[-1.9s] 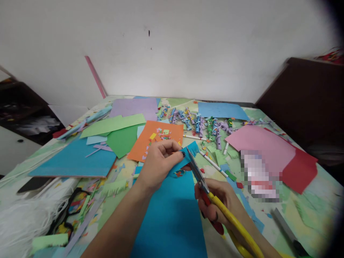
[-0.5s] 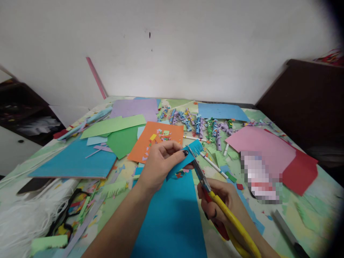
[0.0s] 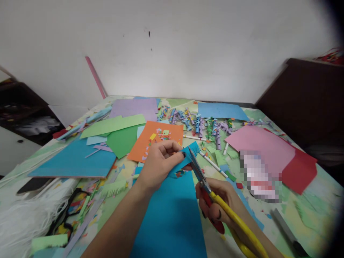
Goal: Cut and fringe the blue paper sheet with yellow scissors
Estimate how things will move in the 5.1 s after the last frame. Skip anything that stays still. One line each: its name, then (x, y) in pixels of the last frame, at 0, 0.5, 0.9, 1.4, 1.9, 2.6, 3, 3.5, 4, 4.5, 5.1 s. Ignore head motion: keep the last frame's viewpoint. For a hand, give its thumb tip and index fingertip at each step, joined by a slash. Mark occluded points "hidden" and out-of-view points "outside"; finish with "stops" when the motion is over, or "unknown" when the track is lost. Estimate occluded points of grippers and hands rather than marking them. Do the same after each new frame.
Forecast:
fringed blue paper strip: (185, 158) (185, 158) (185, 158) (186, 157) (186, 157) (184, 157) (172, 148) (171, 145) (177, 137) (181, 137) (181, 139)
scissors with yellow and red handles: (211, 196) (210, 196) (211, 196) (210, 195) (211, 195) (212, 195) (215, 193) (220, 179) (213, 188) (220, 183) (223, 189)
left hand: (191, 155)/(183, 158) (191, 155)/(183, 159) (190, 155)/(182, 158) (189, 154)/(181, 157) (191, 153)/(184, 157) (193, 153)/(184, 156) (176, 145)/(170, 147) (178, 141)/(169, 145) (183, 136)/(179, 146) (185, 137)/(183, 143) (188, 139)/(185, 146)
right hand: (214, 211)/(200, 202) (209, 210)/(200, 203) (200, 207)/(203, 203) (197, 208)/(205, 204) (197, 208)/(206, 203) (209, 205)/(192, 175) (220, 202)/(193, 187) (222, 165)/(198, 158) (207, 197)/(193, 174) (219, 193)/(201, 165) (237, 216)/(210, 194)

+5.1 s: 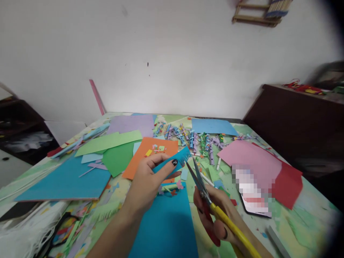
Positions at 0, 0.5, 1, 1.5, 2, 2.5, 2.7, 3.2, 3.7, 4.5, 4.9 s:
fringed blue paper strip: (174, 159) (183, 166) stops
left hand: (179, 160)/(177, 165) (187, 166)/(185, 172) (189, 167)/(185, 175) (188, 167)/(186, 174) stops
right hand: (220, 232)/(201, 213) (218, 237)/(200, 212) (213, 237)/(199, 210) (194, 241)/(200, 211) (193, 229)/(200, 210) (192, 228)/(200, 210) (192, 227)/(201, 211) (187, 228)/(200, 210) (187, 228)/(199, 209) (188, 229)/(199, 210) (195, 223)/(199, 210)

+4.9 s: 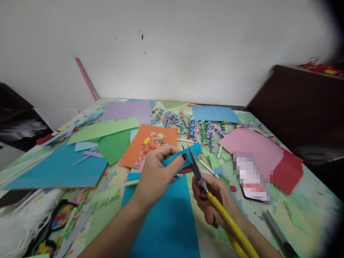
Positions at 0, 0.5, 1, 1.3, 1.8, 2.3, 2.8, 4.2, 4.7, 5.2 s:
right hand: (197, 214)/(200, 199) (189, 220)/(199, 199) (188, 214)/(200, 199) (186, 216)/(200, 198) (185, 216)/(199, 198) (197, 201)/(198, 197) (192, 219)/(198, 198) (195, 208)/(198, 197) (189, 220)/(197, 199) (187, 214)/(198, 199)

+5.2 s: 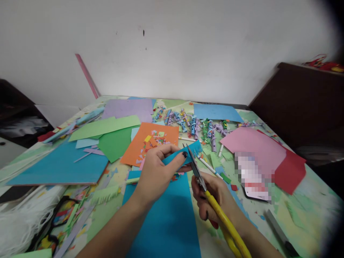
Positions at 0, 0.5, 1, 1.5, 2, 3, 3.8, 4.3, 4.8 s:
right hand: (188, 213)/(200, 197) (186, 217)/(199, 197) (186, 214)/(200, 197) (197, 212)/(200, 197) (190, 221)/(201, 197) (185, 215)/(199, 196) (186, 215)/(200, 196) (204, 207)/(201, 196) (197, 212)/(201, 195)

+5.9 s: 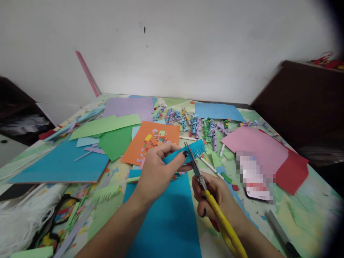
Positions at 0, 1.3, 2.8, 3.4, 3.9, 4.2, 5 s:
right hand: (187, 214)/(201, 196) (191, 215)/(202, 196) (196, 215)/(202, 195) (192, 215)/(202, 196) (185, 215)/(201, 197) (186, 211)/(201, 196) (195, 219)/(201, 196)

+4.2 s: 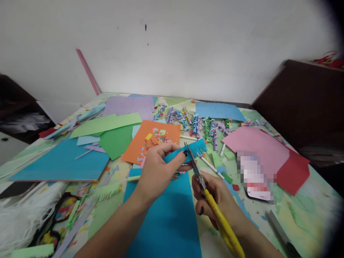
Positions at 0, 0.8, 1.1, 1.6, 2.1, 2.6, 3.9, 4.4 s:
right hand: (186, 210)/(202, 196) (196, 219)/(202, 196) (191, 218)/(201, 196) (185, 214)/(201, 197) (186, 211)/(202, 197) (193, 217)/(201, 196) (186, 213)/(201, 196) (185, 212)/(200, 196)

